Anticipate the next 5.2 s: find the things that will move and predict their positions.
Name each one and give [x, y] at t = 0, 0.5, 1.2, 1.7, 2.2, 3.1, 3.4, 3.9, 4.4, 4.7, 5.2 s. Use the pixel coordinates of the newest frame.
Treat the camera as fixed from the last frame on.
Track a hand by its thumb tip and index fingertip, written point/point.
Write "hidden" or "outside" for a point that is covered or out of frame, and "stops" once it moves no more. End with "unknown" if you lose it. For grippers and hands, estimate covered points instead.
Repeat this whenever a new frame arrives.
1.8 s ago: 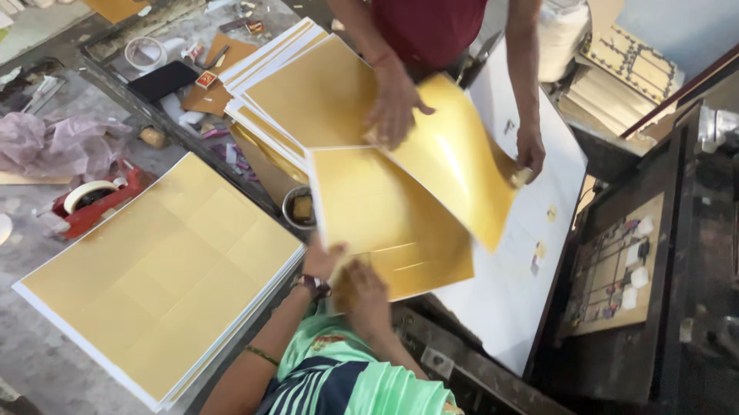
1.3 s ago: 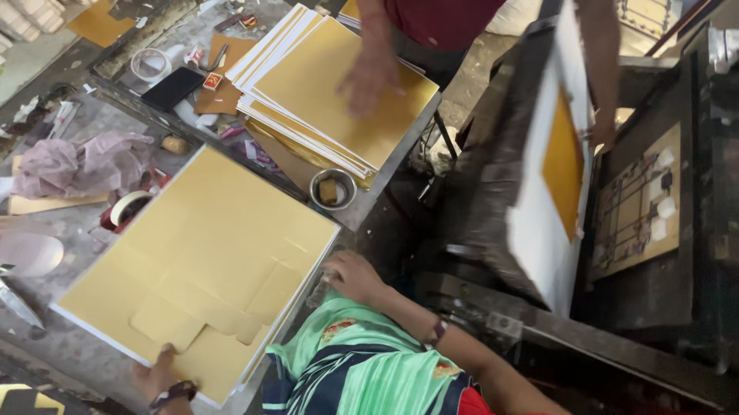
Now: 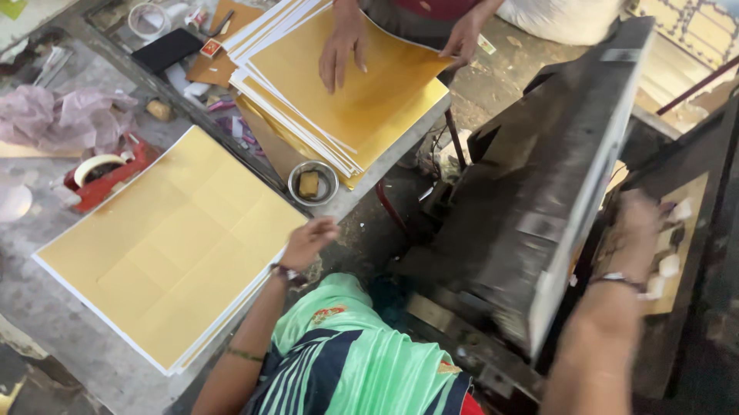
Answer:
gold card sheet: hidden [364, 189] [180, 236] [176, 242] [176, 242] hidden hidden hidden hidden hidden hidden
gold card sheet: [346, 78] [346, 78] hidden hidden hidden [168, 249] [166, 249] [172, 244] stops
gold card sheet: hidden [339, 86] [339, 86] [339, 86] [339, 86] [339, 86] hidden hidden hidden [487, 188] [190, 221]
left hand: [332, 235]/[332, 220] [315, 219]/[304, 200] [151, 293]/[134, 289] [128, 301]/[99, 305] [242, 230]/[245, 219] [151, 306]/[134, 298] [158, 306]/[133, 310] [147, 307]/[106, 315] [307, 246]/[301, 229] [379, 232]/[369, 209] [173, 283]/[155, 272]
right hand: [631, 187]/[635, 178] [341, 284]/[336, 248] [285, 192]/[305, 172] [517, 136]/[506, 139] [609, 184]/[603, 182] [317, 245]/[316, 223] [294, 247]/[292, 229] [416, 207]/[408, 208] [662, 168]/[658, 166] [442, 210]/[452, 195] [327, 267]/[324, 243]

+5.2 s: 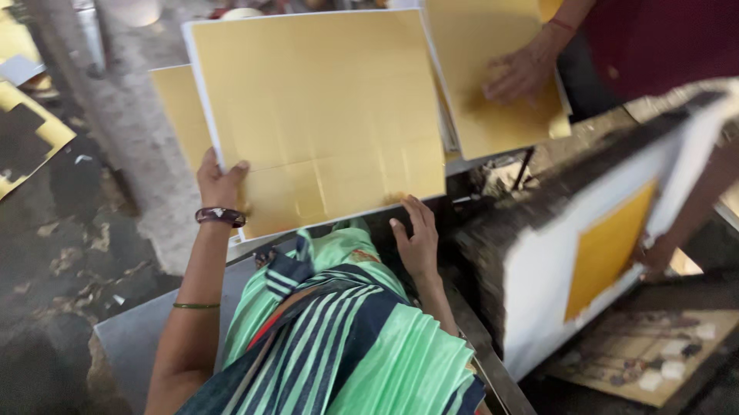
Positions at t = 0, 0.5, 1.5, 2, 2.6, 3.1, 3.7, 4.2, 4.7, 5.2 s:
gold card sheet: [318, 118] [278, 131] [274, 132] [274, 132] hidden hidden hidden hidden hidden hidden
gold card sheet: [610, 248] [610, 248] [610, 248] [463, 162] [269, 132] [273, 128] [273, 128] [273, 128] hidden hidden
gold card sheet: [491, 69] [491, 69] [491, 69] [491, 69] hidden hidden [608, 278] [438, 165] [279, 133] [277, 127]
left hand: [249, 163]/[237, 145] [219, 170]/[189, 156] [325, 166]/[329, 155] [387, 159]/[376, 143] [222, 179]/[202, 170] [210, 181]/[178, 162] [354, 179]/[359, 162] [357, 170]/[349, 151] [220, 173]/[204, 164] [205, 167]/[169, 156]
right hand: [394, 221]/[403, 200] [357, 202]/[361, 193] [659, 271]/[653, 275] [388, 240]/[401, 212] [343, 208]/[349, 192] [480, 217]/[475, 213] [631, 260]/[632, 255] [395, 240]/[407, 215] [358, 209]/[361, 198] [422, 201]/[422, 195]

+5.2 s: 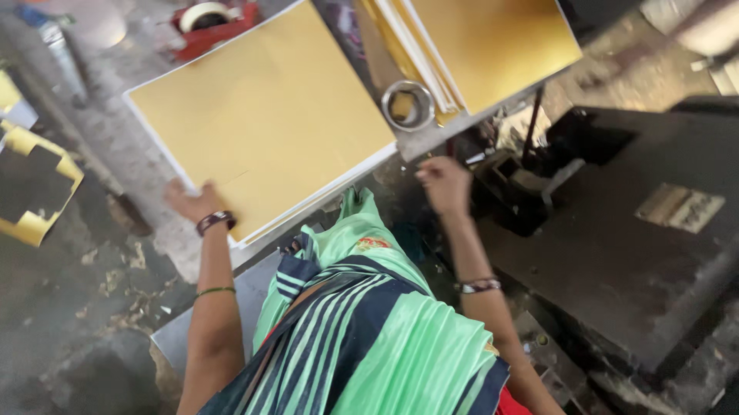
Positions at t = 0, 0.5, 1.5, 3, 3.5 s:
gold card sheet: hidden hidden [285, 119] [260, 129] [260, 129]
gold card sheet: [491, 40] [491, 40] [491, 40] [652, 204] [487, 194]
left hand: [204, 172]/[166, 168] [305, 152]/[297, 135] [232, 174]/[219, 164] [379, 191]/[382, 180] [409, 155]/[405, 140]
right hand: [428, 169]/[427, 162] outside [387, 208]/[388, 185] [610, 207]/[601, 209] [399, 208]/[423, 174]

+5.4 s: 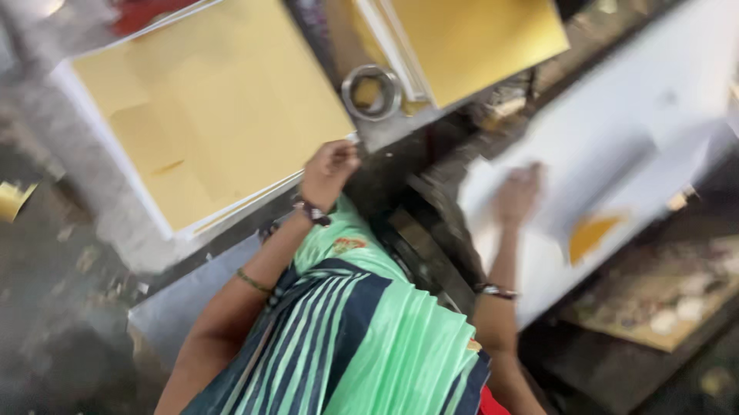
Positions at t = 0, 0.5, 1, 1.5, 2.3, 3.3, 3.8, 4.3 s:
gold card sheet: [208, 113] [208, 113] [212, 100] [226, 112] [229, 107] [214, 99] stops
gold card sheet: hidden hidden hidden hidden [544, 136] hidden hidden [620, 214]
left hand: [350, 165]/[346, 150] [152, 164]/[113, 152] [174, 191]/[147, 173] [158, 127]/[176, 114] [167, 148]/[161, 137] [129, 157]/[107, 150] [344, 188]/[354, 174] [342, 183]/[348, 171]
right hand: [512, 169]/[524, 163] [320, 210]/[331, 165] [340, 145]/[348, 110] [318, 199]/[323, 167] [286, 177]/[288, 176] [316, 191]/[318, 189] [607, 235]/[603, 228] [615, 179]/[629, 176]

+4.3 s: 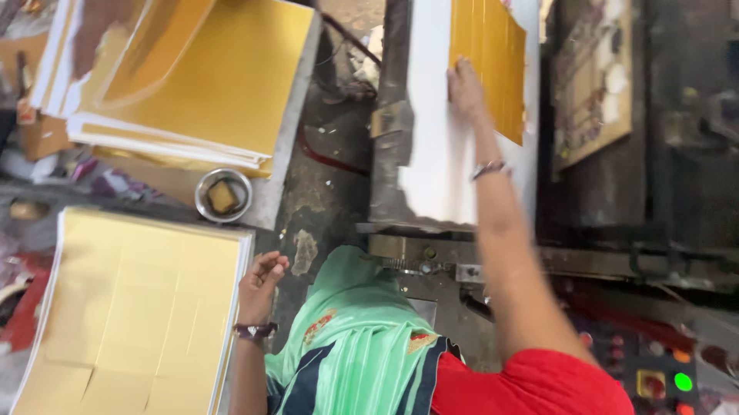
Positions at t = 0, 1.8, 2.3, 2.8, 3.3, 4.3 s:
gold card sheet: [490, 63] [147, 314] [147, 314] [147, 314] hidden hidden
gold card sheet: [150, 46] hidden [473, 57] [221, 231] [134, 313] [123, 321]
left hand: [280, 266]/[277, 253] [121, 388]/outside [283, 242]/[273, 221] [199, 306]/[189, 300] [136, 370]/[127, 379] [186, 272]/[178, 261]
right hand: [449, 48]/[459, 33] [381, 85]/[368, 90] [434, 73]/[446, 57] [275, 288]/[256, 260] [213, 245]/[203, 217] [511, 14]/[513, 11]

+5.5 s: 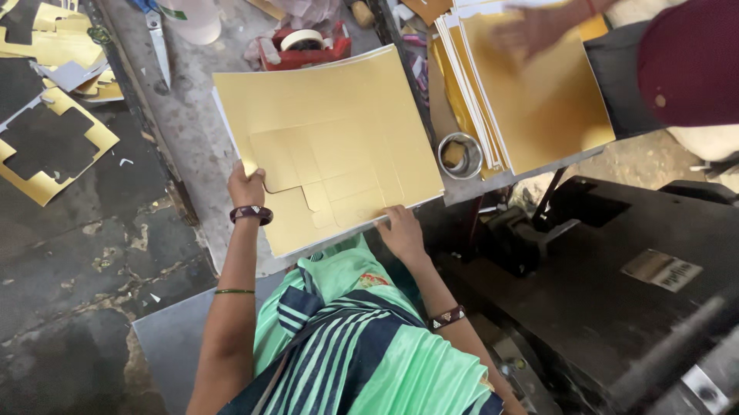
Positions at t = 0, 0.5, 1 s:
left hand: [260, 165]/[255, 155] [247, 162]/[219, 143] [351, 150]/[353, 134]
right hand: [376, 222]/[384, 210] [524, 230]/[517, 227] [699, 287]/[696, 289]

